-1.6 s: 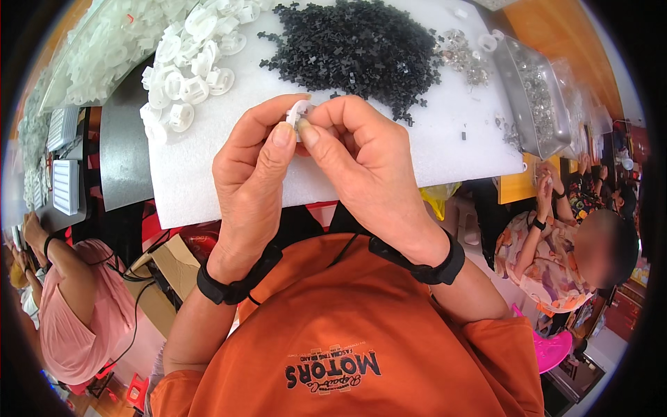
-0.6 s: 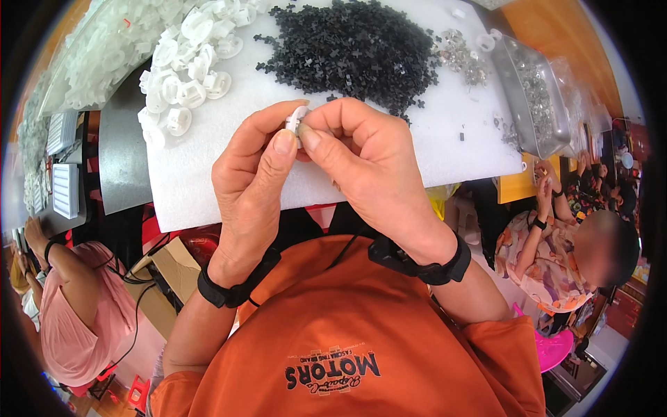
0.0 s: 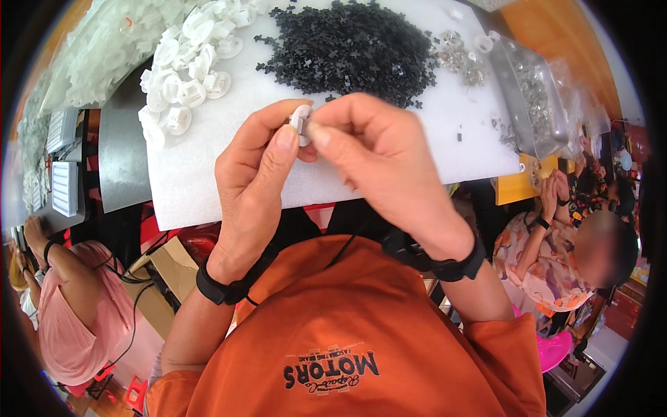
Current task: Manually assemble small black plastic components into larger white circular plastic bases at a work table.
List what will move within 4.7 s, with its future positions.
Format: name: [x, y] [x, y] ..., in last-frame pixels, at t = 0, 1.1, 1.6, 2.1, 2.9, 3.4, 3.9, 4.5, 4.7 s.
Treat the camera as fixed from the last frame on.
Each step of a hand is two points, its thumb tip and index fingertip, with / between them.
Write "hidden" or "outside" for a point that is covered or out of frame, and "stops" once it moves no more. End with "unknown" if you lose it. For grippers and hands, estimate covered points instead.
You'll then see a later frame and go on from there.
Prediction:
white circular plastic base: [300, 124] [294, 125] hidden hidden [292, 131] [300, 135] [301, 139] [301, 144] [303, 145]
small black plastic cross piece: hidden hidden hidden [347, 122] [327, 113] [320, 119] [302, 124] hidden hidden
left hand: [288, 130]/[303, 106] [266, 125]/[296, 103] unknown
right hand: [327, 128]/[326, 133] [359, 118]/[361, 115] [353, 120]/[356, 120] [363, 122]/[352, 120] [337, 109]/[342, 111] [326, 107]/[329, 125] [311, 120]/[319, 120] [317, 124]/[331, 128] [321, 128]/[325, 127]

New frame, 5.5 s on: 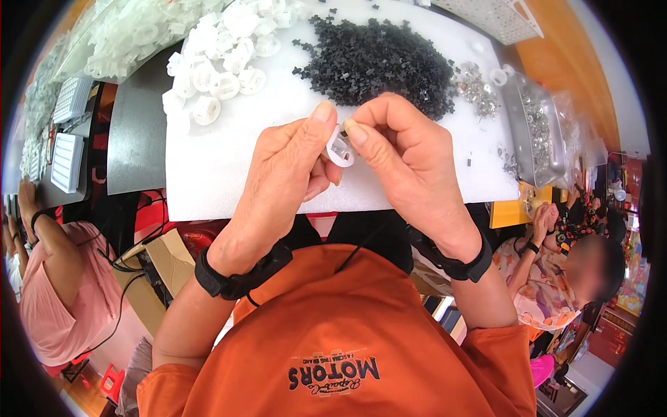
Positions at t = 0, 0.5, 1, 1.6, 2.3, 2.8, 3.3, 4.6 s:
left hand: [319, 104]/[342, 156] [321, 102]/[343, 154] [326, 106]/[347, 155] [327, 104]/[347, 154] [325, 104]/[344, 155] [323, 107]/[343, 155] [325, 111]/[346, 157] [326, 123]/[356, 133]
right hand: [352, 129]/[361, 135] [358, 133]/[368, 136] [358, 128]/[360, 138] [362, 127]/[362, 138] [354, 132]/[365, 138] [352, 135]/[359, 138] [350, 139]/[358, 141] [363, 149]/[372, 163]

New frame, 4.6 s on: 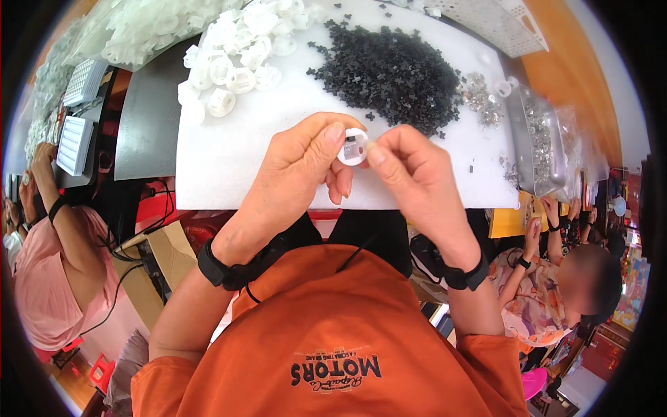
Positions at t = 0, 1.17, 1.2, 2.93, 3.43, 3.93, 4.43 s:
left hand: [337, 123]/[364, 135] [347, 147]/[367, 146] [347, 147]/[367, 146] [344, 146]/[366, 140] stops
right hand: [370, 151]/[377, 164] [367, 146]/[379, 157] [367, 146]/[379, 158] [367, 143]/[376, 159] [366, 145]/[375, 160] [367, 145]/[373, 153] [364, 155]/[369, 147]

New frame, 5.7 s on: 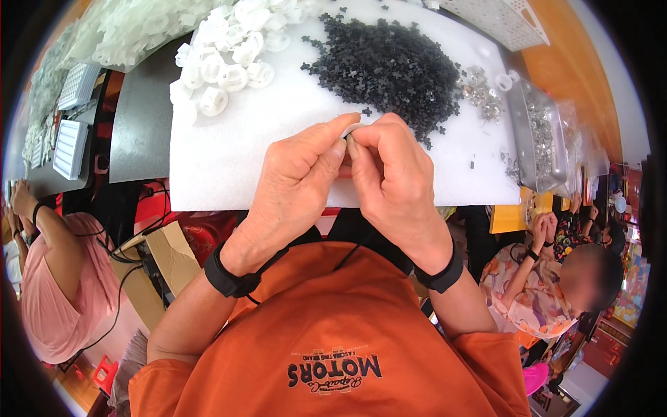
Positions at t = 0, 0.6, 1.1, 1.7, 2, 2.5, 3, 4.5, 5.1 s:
white circular plastic base: [351, 133] [350, 143] [351, 148] [349, 147] [351, 148] [352, 148] [354, 147] stops
left hand: [339, 144]/[356, 123] [342, 148]/[364, 130] [342, 148]/[365, 136] [339, 144]/[365, 134] [351, 140]/[366, 135] [346, 143]/[366, 134] [347, 143]/[366, 134] [352, 140]/[375, 133] [351, 143]/[368, 134]
right hand: [357, 144]/[364, 140] [362, 149]/[368, 136] [365, 147]/[368, 154] [366, 145]/[372, 155] [366, 146]/[372, 156] [367, 147]/[373, 157] [367, 146]/[369, 153] [376, 143]/[379, 155] [372, 146]/[378, 158]

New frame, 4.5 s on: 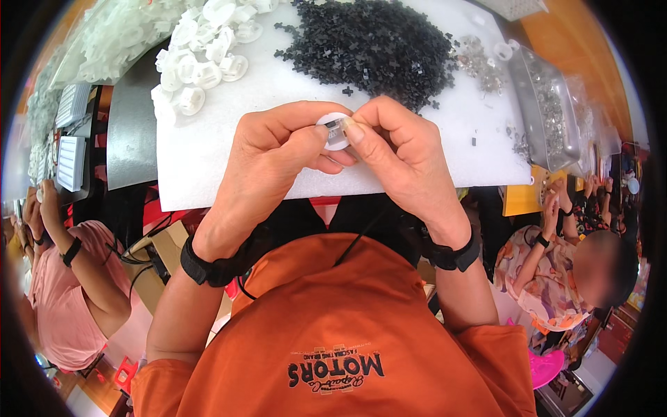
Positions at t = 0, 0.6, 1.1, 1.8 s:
left hand: [323, 127]/[351, 116] [324, 130]/[345, 118] [324, 126]/[345, 123] [326, 133]/[343, 135]
right hand: [351, 128]/[358, 139] [348, 131]/[358, 143] [343, 133]/[352, 143] [335, 137]/[349, 146]

